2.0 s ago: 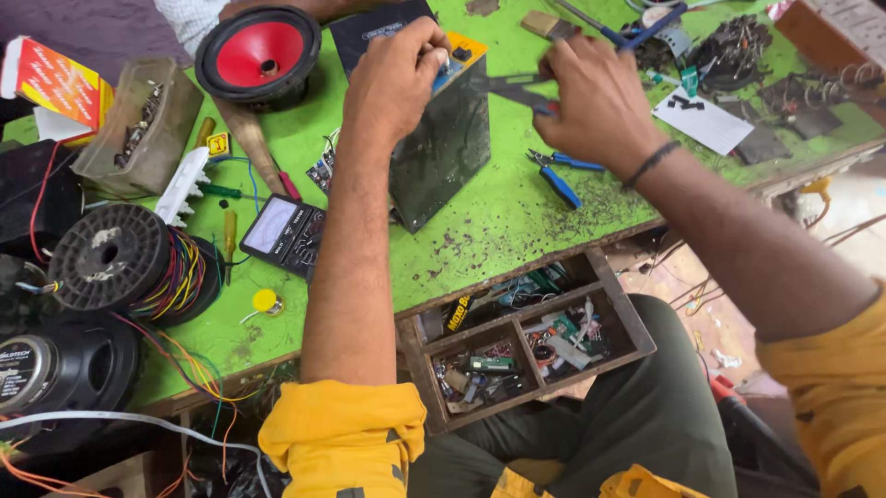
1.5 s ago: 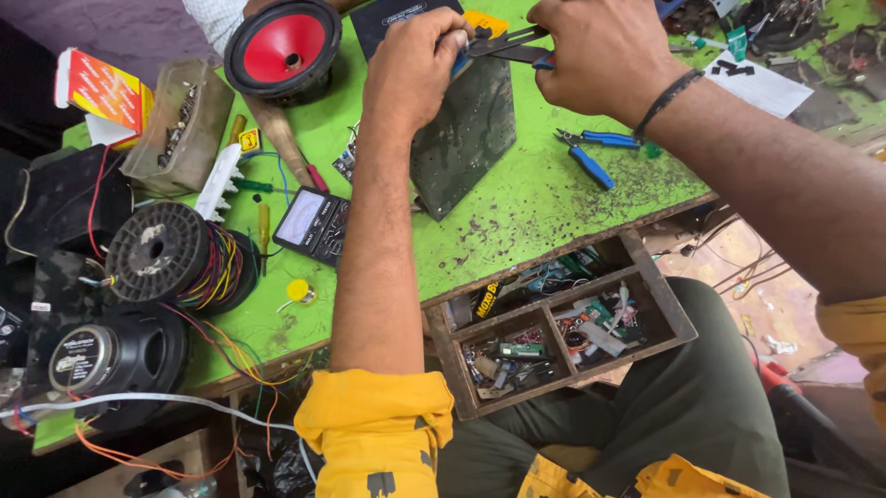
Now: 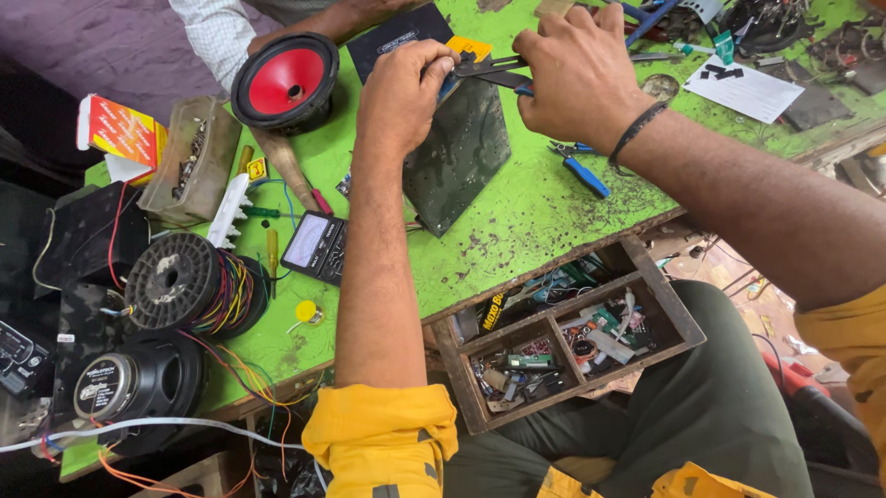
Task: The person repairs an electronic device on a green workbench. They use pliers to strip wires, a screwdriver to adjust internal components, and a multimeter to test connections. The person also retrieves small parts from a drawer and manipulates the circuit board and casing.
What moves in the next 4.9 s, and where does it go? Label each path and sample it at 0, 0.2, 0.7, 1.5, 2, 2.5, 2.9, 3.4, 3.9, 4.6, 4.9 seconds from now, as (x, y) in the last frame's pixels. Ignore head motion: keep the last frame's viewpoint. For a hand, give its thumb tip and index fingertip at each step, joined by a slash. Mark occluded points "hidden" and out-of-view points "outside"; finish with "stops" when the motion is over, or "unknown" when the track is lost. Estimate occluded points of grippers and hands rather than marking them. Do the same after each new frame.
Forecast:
open amplifier chassis with yellow and blue front: (457, 144) (457, 143) (454, 143) (455, 145) (454, 144) (455, 145) (454, 145) (454, 145) (458, 139) (485, 131) (494, 129)
wire stripper with red and blue handles: (508, 73) (506, 74) (499, 71) (495, 78) (499, 72) (499, 79) (498, 83) (497, 83) (541, 97) (583, 114) (618, 130)
left hand: (449, 57)/(451, 55) (449, 57)/(451, 57) (446, 58)/(446, 56) (444, 60)/(443, 57) (444, 63)/(446, 58) (444, 62)/(443, 60) (444, 63)/(444, 59) (443, 56)/(442, 56) (431, 48)/(425, 49) (468, 75)/(459, 76) (477, 77)/(464, 78)
right hand: (532, 91)/(531, 52) (529, 92)/(532, 60) (525, 85)/(523, 54) (518, 95)/(517, 63) (521, 91)/(519, 62) (513, 103)/(513, 78) (518, 112)/(517, 87) (514, 109)/(508, 82) (526, 130)/(534, 124) (572, 130)/(599, 90) (542, 136)/(557, 82)

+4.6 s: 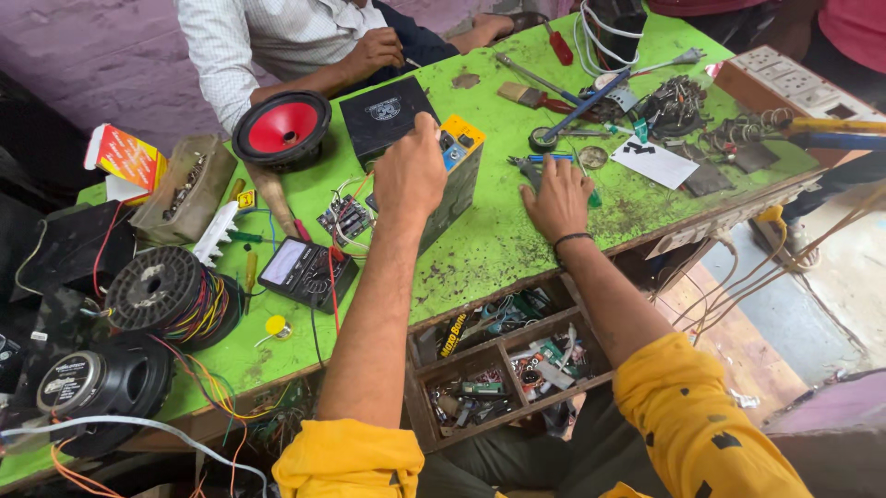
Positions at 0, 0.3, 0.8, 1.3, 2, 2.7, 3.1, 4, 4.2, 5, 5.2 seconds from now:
wire stripper with red and blue handles: (533, 173) (550, 184) (550, 184) (550, 184) (559, 162) (530, 192) stops
T-handle socket wrench with blue handle: (568, 97) (568, 97) (568, 97) (568, 97) (568, 97) (565, 95) (568, 77) (537, 198) (528, 164) (527, 180) (520, 205)
left hand: (436, 134)/(428, 134) (442, 136)/(433, 137) (423, 117)/(415, 115) (426, 116)/(417, 116) (425, 115)/(415, 117) (427, 125)/(417, 124) (428, 128)/(420, 131) (435, 105)/(433, 103) (431, 103)/(430, 103) (425, 100)/(425, 102) (424, 100)/(423, 101)
right hand: (526, 187)/(548, 156) (495, 187)/(506, 145) (454, 159)/(449, 129) (572, 166)/(575, 165) (568, 186)/(576, 173) (560, 96)/(575, 93) (572, 74)/(584, 76) (591, 209)/(569, 170) (585, 200)/(568, 167) (584, 203)/(566, 160) (578, 211)/(554, 172)

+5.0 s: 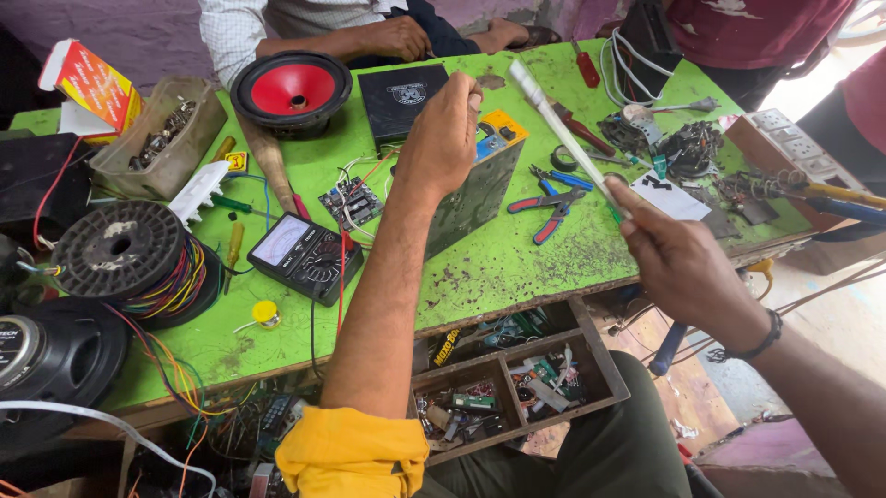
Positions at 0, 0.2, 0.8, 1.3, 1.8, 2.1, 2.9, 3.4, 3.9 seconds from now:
T-handle socket wrench with blue handle: (613, 201) (604, 226) (599, 232) (622, 199) (605, 205) (601, 233) (619, 212) (669, 153) (606, 125)
left hand: (475, 92)/(472, 95) (475, 92)/(470, 93) (473, 93)/(469, 91) (475, 92)/(471, 94) (473, 93)/(468, 94) (477, 94)/(470, 95) (475, 94)/(468, 95) (487, 102)/(467, 109) (457, 101)/(439, 106)
right hand: (626, 230)/(612, 184) (619, 237)/(598, 194) (625, 250)/(606, 215) (632, 234)/(617, 184) (618, 236)/(602, 190) (606, 246)/(590, 202) (623, 236)/(612, 191) (674, 167)/(675, 146) (593, 128)/(598, 114)

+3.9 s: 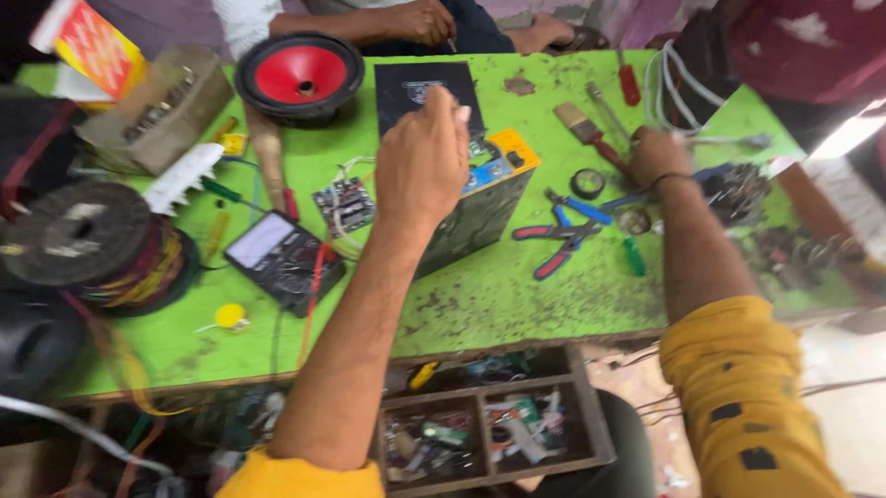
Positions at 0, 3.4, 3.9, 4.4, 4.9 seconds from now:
open amplifier chassis with yellow and blue front: (473, 208) hidden (473, 230) stops
T-handle socket wrench with blue handle: (640, 149) hidden (634, 187) stops
wooden drawer of small parts: (485, 422) (463, 401) (464, 384) hidden hidden
left hand: (467, 113)/(448, 116) (478, 465)/(470, 442) (451, 404)/(445, 386) (465, 376)/(458, 372) (458, 303)/(444, 285)

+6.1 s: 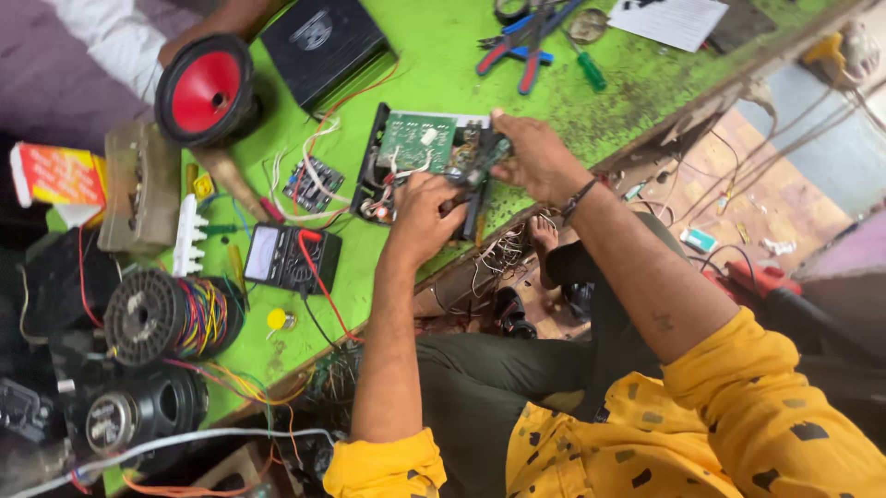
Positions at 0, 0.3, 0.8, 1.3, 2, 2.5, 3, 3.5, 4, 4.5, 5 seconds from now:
T-handle socket wrench with blue handle: (547, 7) (547, 7) (547, 7) (547, 7) (547, 7) (547, 7) (547, 7) (547, 7) outside outside (727, 181)
narrow green circuit module with black faceplate: (479, 169) (484, 163) (485, 164) (484, 176) (506, 161) (484, 175) (494, 174) (492, 177) stops
left hand: (466, 211)/(466, 199) (463, 217)/(466, 194) (462, 216)/(470, 197) (463, 213)/(473, 200) (466, 215)/(471, 195) (446, 204)/(447, 186) (450, 203)/(465, 191) (488, 166)/(486, 157) (510, 190)/(493, 187) (507, 184)/(489, 185) (507, 178)/(485, 188)
right hand: (499, 114)/(491, 127) (512, 126)/(504, 139) (523, 141)/(523, 151) (514, 163)/(522, 158) (494, 167)/(497, 129) (461, 154)/(481, 109) (492, 171)/(495, 152) (489, 147)/(476, 122) outside outside (810, 177)/(789, 192)

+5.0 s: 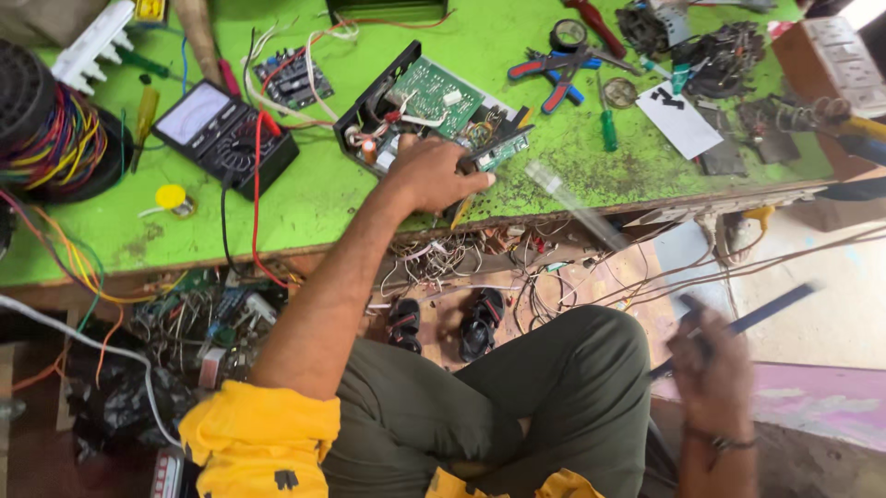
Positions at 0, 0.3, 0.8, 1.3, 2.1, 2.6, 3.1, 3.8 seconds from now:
T-handle socket wrench with blue handle: (662, 279) (626, 294) (613, 293) (619, 284) (615, 306) (613, 302) (706, 225) (565, 105)
left hand: (490, 185)/(460, 187) (486, 186)/(460, 183) (486, 182)/(455, 180) (485, 189)/(455, 193) (457, 188)/(474, 182) (462, 188)/(477, 184) (462, 186)/(477, 180) (469, 186)/(485, 184)
right hand: (715, 306)/(694, 311) (669, 317)/(652, 307) (651, 333)/(644, 317) (652, 318)/(645, 296) (656, 325)/(642, 321) (646, 347)/(645, 323) (728, 286)/(727, 268) (599, 169)/(576, 136)

